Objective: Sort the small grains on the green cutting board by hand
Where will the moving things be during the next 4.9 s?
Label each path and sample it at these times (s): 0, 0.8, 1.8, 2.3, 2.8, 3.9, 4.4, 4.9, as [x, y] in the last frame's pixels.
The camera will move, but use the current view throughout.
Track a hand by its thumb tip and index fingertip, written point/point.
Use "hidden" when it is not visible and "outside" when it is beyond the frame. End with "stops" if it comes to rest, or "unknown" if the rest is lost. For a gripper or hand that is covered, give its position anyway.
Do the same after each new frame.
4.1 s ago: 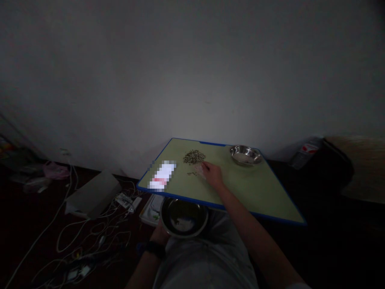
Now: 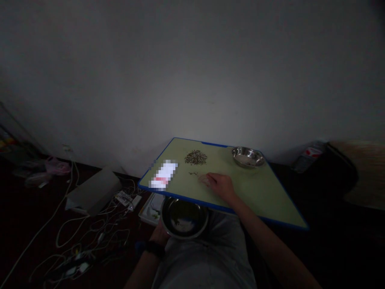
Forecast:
clear plastic protractor: [204, 179] [202, 174] [199, 173] [198, 175] [194, 174] [191, 175] [196, 178] [197, 178]
right hand: [208, 177]/[205, 177] [206, 173]/[205, 175] [203, 171]/[203, 174] [200, 170]/[200, 174] [196, 168]/[195, 169] [193, 171]/[192, 172] [199, 178]/[195, 176] [199, 177]/[195, 175]

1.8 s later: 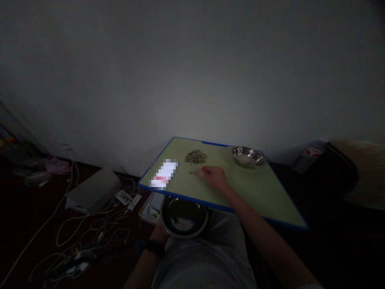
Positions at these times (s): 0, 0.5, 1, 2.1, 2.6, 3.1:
clear plastic protractor: [199, 173] [198, 174] [194, 173] [191, 174] [196, 177] [197, 177]
right hand: [203, 170]/[203, 174] [200, 170]/[200, 173] [196, 168]/[195, 169] [193, 170]/[192, 172] [199, 177]/[195, 175] [199, 177]/[195, 174]

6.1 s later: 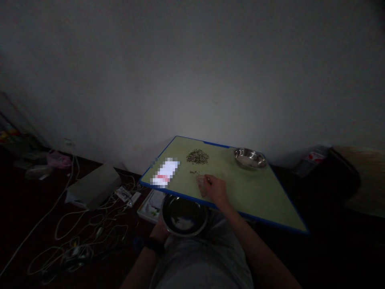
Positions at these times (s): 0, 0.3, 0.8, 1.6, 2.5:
clear plastic protractor: [202, 185] [209, 183] [224, 176] [205, 178] [206, 176]
left hand: [176, 222]/[173, 205] [177, 224]/[176, 213] [177, 224]/[177, 216] [179, 227]/[178, 218] [177, 224]/[176, 210]
right hand: [205, 178]/[202, 178] [213, 178]/[209, 177] [227, 170]/[224, 170] [208, 173]/[205, 174] [210, 170]/[207, 171]

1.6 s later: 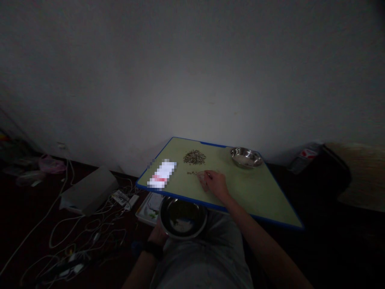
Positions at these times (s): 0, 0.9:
left hand: [177, 229]/[177, 220] [175, 226]/[174, 212]

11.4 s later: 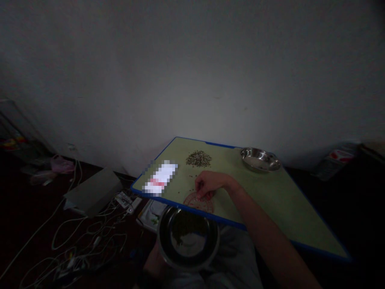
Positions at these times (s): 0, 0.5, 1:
clear plastic protractor: [199, 202] [201, 193] [193, 187]
right hand: [197, 201]/[199, 195] [198, 189]/[199, 188] [191, 181]/[191, 182]

